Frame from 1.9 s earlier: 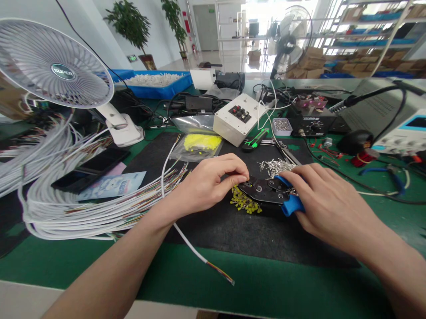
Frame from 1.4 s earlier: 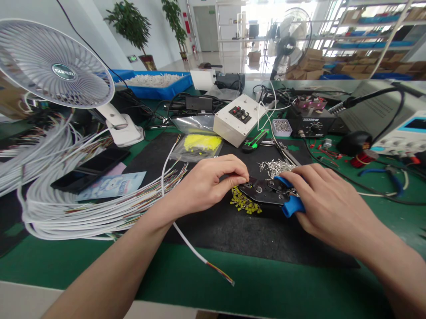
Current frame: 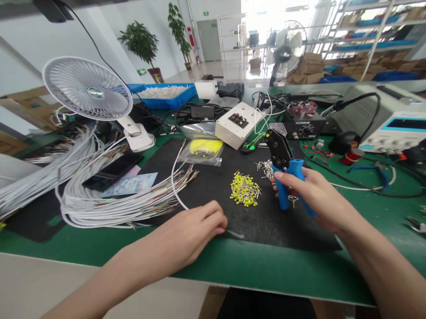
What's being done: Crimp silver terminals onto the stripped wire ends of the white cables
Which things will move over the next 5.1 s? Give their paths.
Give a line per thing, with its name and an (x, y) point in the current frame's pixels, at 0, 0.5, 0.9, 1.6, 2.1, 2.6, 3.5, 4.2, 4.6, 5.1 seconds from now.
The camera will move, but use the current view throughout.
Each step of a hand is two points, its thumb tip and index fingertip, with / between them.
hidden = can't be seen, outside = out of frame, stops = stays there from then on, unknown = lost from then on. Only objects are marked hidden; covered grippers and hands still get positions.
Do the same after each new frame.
blue-handled crimping pliers: (286, 167) (293, 156) (287, 159) (286, 160) (267, 177) (264, 185) (264, 187) (267, 181) stops
white cable with stripped ends: (181, 202) (210, 182) (209, 183) (201, 178) (183, 172) (177, 171) (180, 171) (184, 167) (182, 167) (177, 172)
yellow-collared silver terminal: (268, 136) (281, 122) (275, 127) (274, 128) (252, 147) (249, 155) hidden hidden hidden hidden
left hand: (217, 226)/(221, 231) (268, 181)/(270, 179) (265, 186)/(267, 185) (253, 175)/(253, 174) (233, 157)/(233, 156) (229, 156)/(229, 154) (233, 160)/(235, 160) (235, 166)/(236, 161) (236, 167)/(238, 162) (236, 166)/(239, 164)
right hand: (276, 172)/(276, 180) (274, 178)/(274, 175) (269, 181)/(269, 180) (268, 180)/(274, 186) (264, 198)/(262, 187) (256, 203)/(256, 191) (261, 203)/(258, 183) (278, 197)/(269, 167) (274, 192)/(268, 174) (274, 189)/(270, 177)

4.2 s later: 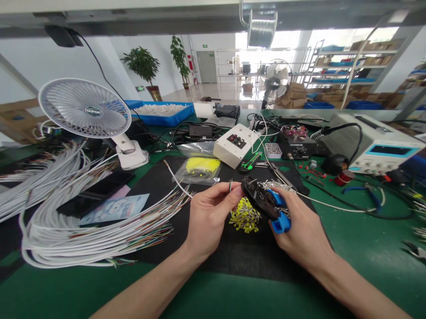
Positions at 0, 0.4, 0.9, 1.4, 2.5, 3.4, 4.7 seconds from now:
blue-handled crimping pliers: (270, 206) (270, 205) (272, 203) (272, 200) (306, 175) (314, 169) (305, 179)
white cable with stripped ends: (188, 195) (187, 196) (185, 200) (186, 200) (203, 221) stops
left hand: (241, 193)/(241, 187) (242, 194)/(243, 189) (243, 195)/(245, 192) (243, 196)/(244, 190) (266, 210)/(265, 212) (271, 221)/(271, 223) (268, 203)/(271, 200)
right hand: (282, 224)/(272, 192) (278, 218)/(271, 198) (277, 213)/(272, 201) (278, 210)/(272, 195) (294, 188)/(290, 175) (301, 184)/(294, 179) (281, 205)/(280, 203)

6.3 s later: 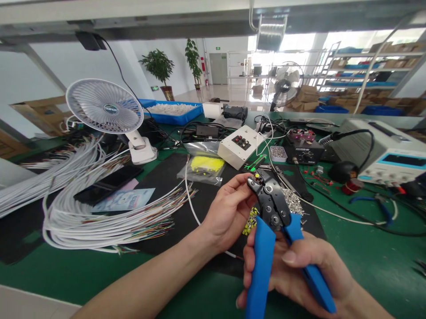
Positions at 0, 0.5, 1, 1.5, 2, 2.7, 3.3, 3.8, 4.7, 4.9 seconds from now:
blue-handled crimping pliers: (277, 218) (277, 222) (280, 220) (274, 215) (267, 216) (266, 218) (262, 221) stops
left hand: (255, 183)/(253, 177) (256, 185)/(254, 177) (248, 175)/(251, 169) (248, 178)/(252, 182) (243, 200)/(245, 203) (239, 205)/(241, 212) (232, 212)/(235, 218) (224, 211)/(230, 215) (228, 220)/(231, 221) (230, 219)/(234, 221)
right hand: (290, 264)/(251, 244) (289, 267)/(254, 251) (292, 245)/(275, 216) (299, 229)/(281, 203) (291, 226)/(279, 201) (290, 221)/(274, 197) (285, 221)/(272, 197) (284, 223)/(272, 200) (284, 221)/(271, 194) (284, 221)/(272, 194)

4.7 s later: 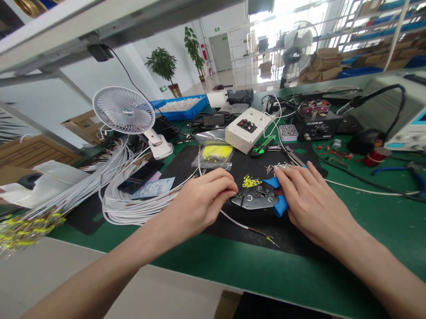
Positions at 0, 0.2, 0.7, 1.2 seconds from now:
blue-handled crimping pliers: (268, 198) (268, 197) (268, 196) (286, 171)
white cable with stripped ends: (222, 212) (222, 212) (222, 212) (216, 203)
left hand: (232, 193)/(236, 195) (234, 192)/(238, 194) (228, 182)/(232, 186) (257, 236)/(261, 232)
right hand: (290, 194)/(275, 170) (290, 194)/(276, 170) (288, 194)/(277, 176) (280, 186)/(286, 171)

